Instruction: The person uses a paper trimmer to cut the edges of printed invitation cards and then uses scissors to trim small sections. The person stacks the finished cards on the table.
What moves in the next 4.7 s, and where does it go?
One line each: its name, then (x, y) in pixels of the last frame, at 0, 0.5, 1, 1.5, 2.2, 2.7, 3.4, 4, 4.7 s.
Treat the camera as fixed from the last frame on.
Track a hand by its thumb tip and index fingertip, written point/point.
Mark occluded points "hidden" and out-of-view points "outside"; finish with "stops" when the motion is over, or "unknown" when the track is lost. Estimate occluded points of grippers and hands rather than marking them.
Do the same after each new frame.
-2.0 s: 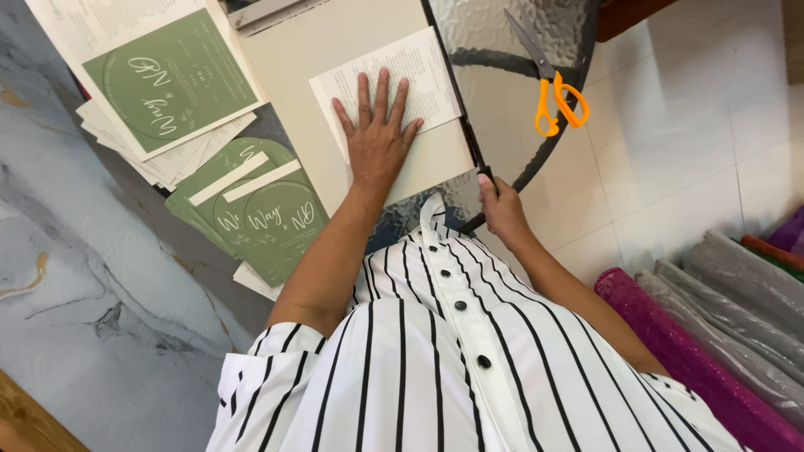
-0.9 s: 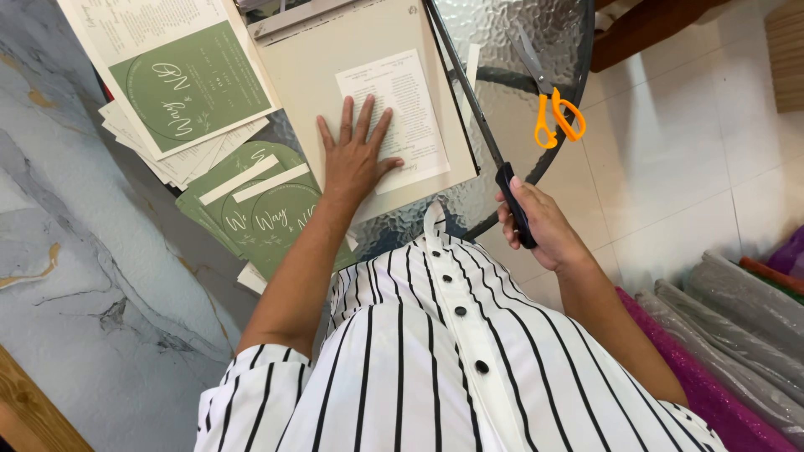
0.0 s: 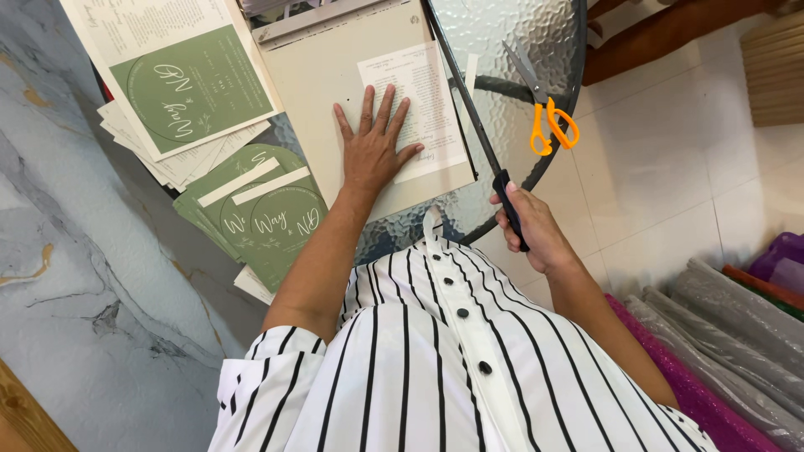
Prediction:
left hand: (423, 144)/(408, 99) (421, 141)/(408, 100) (421, 142)/(408, 101) (423, 144)/(410, 99) (423, 144)/(410, 99) (420, 142)/(409, 99) (421, 140)/(409, 100) (422, 142)/(409, 101) (437, 160)/(424, 114)

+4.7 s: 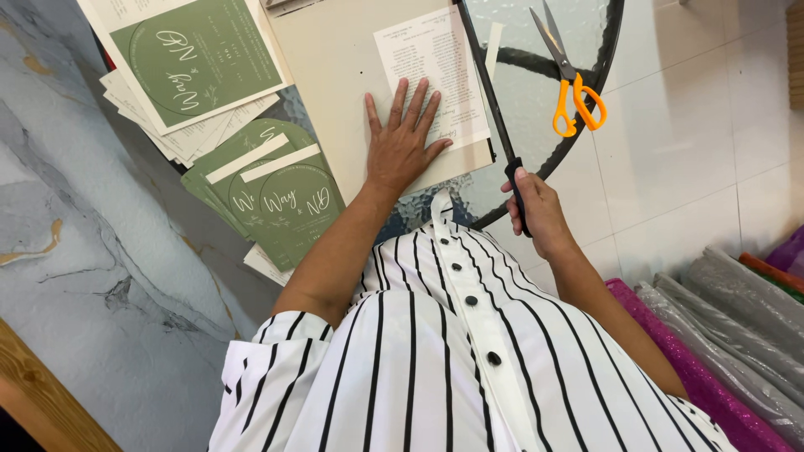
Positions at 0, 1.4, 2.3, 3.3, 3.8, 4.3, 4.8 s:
white printed invitation card: (432, 83) (429, 84) (430, 85) (432, 82) (434, 86) (381, 121) (364, 123)
left hand: (452, 139)/(440, 90) (453, 143)/(441, 95) (453, 140)/(442, 93) (452, 139)/(443, 90) (452, 141)/(444, 95) (400, 163)/(390, 127) (365, 177)/(316, 130)
right hand: (520, 169)/(505, 192) (510, 170)/(502, 197) (509, 169)/(501, 195) (502, 168)/(497, 191) (527, 163)/(513, 194) (554, 134)/(549, 146) (554, 131)/(577, 102)

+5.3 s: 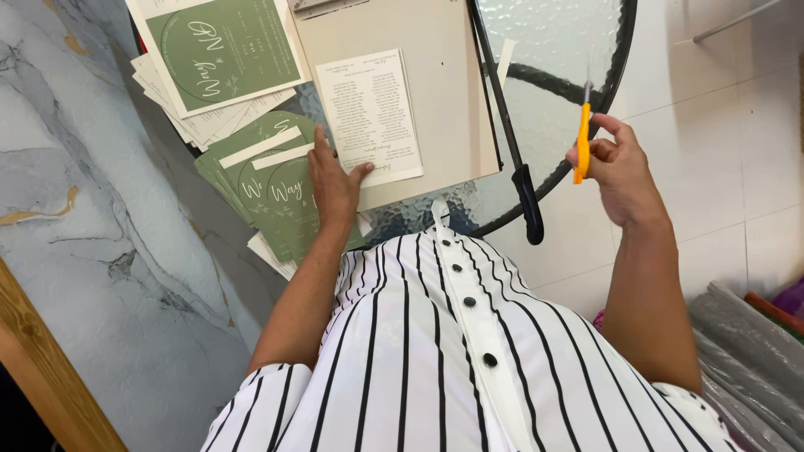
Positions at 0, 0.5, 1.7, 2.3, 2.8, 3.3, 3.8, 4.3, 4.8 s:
white printed invitation card: (369, 118) (324, 62) (315, 52) stops
orange-handled scissors: (585, 116) (501, 149) (446, 176) (446, 170) stops
left hand: (370, 166)/(316, 127) (307, 116)/(299, 117) (302, 113)/(291, 110) (306, 114)/(297, 110) (308, 115)/(299, 110) (308, 116)/(299, 110) (312, 115)/(302, 109) stops
right hand: (570, 153)/(591, 120) (484, 219)/(487, 177) (456, 244)/(442, 195) (450, 240)/(442, 190) (444, 234)/(441, 188) stops

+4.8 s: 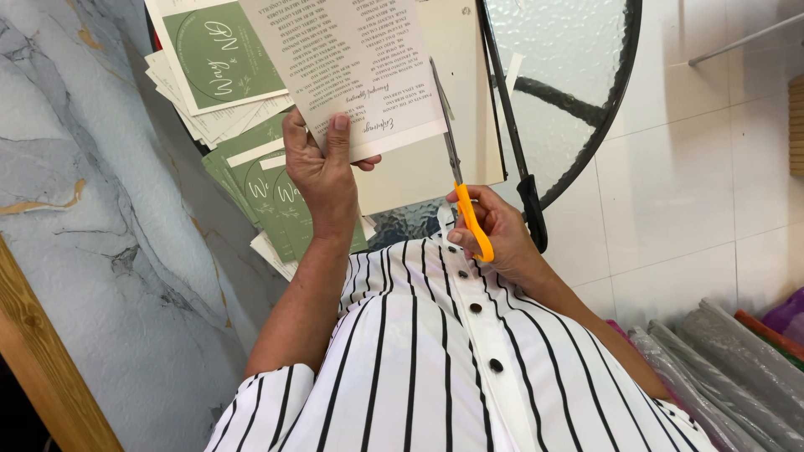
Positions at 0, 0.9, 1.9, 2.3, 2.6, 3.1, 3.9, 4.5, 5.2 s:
white printed invitation card: (344, 53) (370, 55) (356, 53) (358, 52) (358, 52) (365, 54) (166, 44) (219, 42) (342, 98)
orange-handled scissors: (457, 173) (469, 167) (463, 176) (463, 172) (464, 170) (473, 166) (404, 66) (402, 105) outside
thin white paper sliver: hidden (466, 113) (469, 104) (469, 104) (469, 104) (469, 104) (469, 104) (384, 89) hidden
left hand: (335, 115)/(325, 109) (357, 118)/(346, 108) (345, 111)/(335, 103) (347, 110)/(338, 103) (348, 111)/(338, 103) (354, 112)/(345, 104) (214, 142)/(190, 130) (243, 124)/(228, 116) (351, 153)/(340, 140)
right hand: (447, 238)/(451, 197) (456, 229)/(461, 192) (464, 237)/(456, 201) (458, 230)/(456, 194) (458, 228)/(459, 194) (462, 222)/(461, 192) (428, 119)/(428, 72) (423, 149)/(422, 117) (552, 9)/outside

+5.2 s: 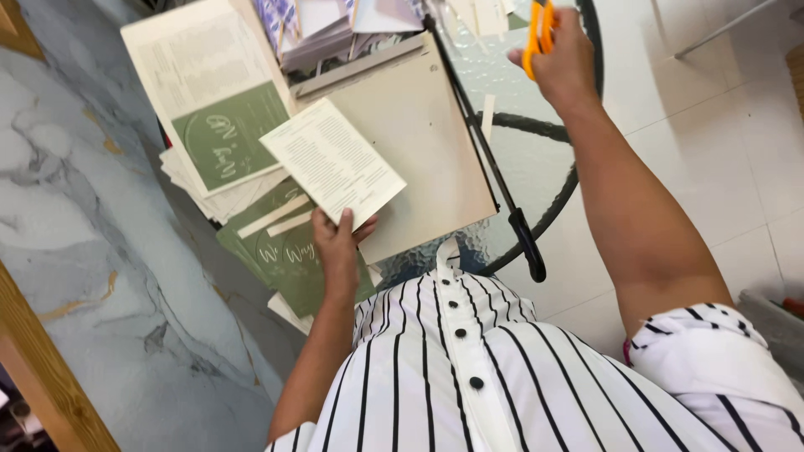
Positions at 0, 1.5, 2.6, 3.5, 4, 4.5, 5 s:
white printed invitation card: (333, 163) (402, 139) hidden (422, 127) stops
orange-handled scissors: (541, 10) (542, 123) stops
left hand: (347, 211)/(336, 199) (430, 165)/(428, 138) unknown
right hand: (511, 55)/(543, 26) (531, 216)/(514, 243) (530, 216)/(511, 237) (527, 218)/(507, 237) (526, 219)/(506, 237) (524, 219)/(508, 243) (523, 214)/(513, 246)

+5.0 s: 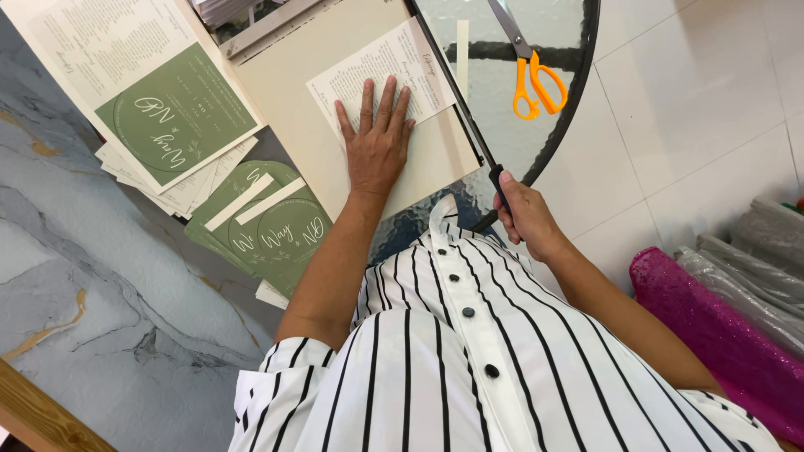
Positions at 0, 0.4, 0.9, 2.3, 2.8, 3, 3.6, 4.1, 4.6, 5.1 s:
white printed invitation card: (382, 85) (380, 84) (379, 86) (270, 134) (126, 201) (93, 214) (73, 251) (72, 274) (67, 231) (77, 229)
black-handled paper trimmer blade arm: (467, 113) (465, 113) (458, 113) (448, 91) stops
left hand: (411, 118)/(407, 88) (409, 117)/(406, 86) (409, 119)/(405, 88) (274, 182)/(253, 171) (142, 245)/(134, 243) (114, 258)/(104, 258) (46, 295)/(28, 294) (47, 302)/(24, 305) (16, 253)/(18, 252) (39, 261)/(17, 252)
right hand: (504, 172)/(498, 208) (499, 173)/(495, 207) (493, 172)/(490, 204) stops

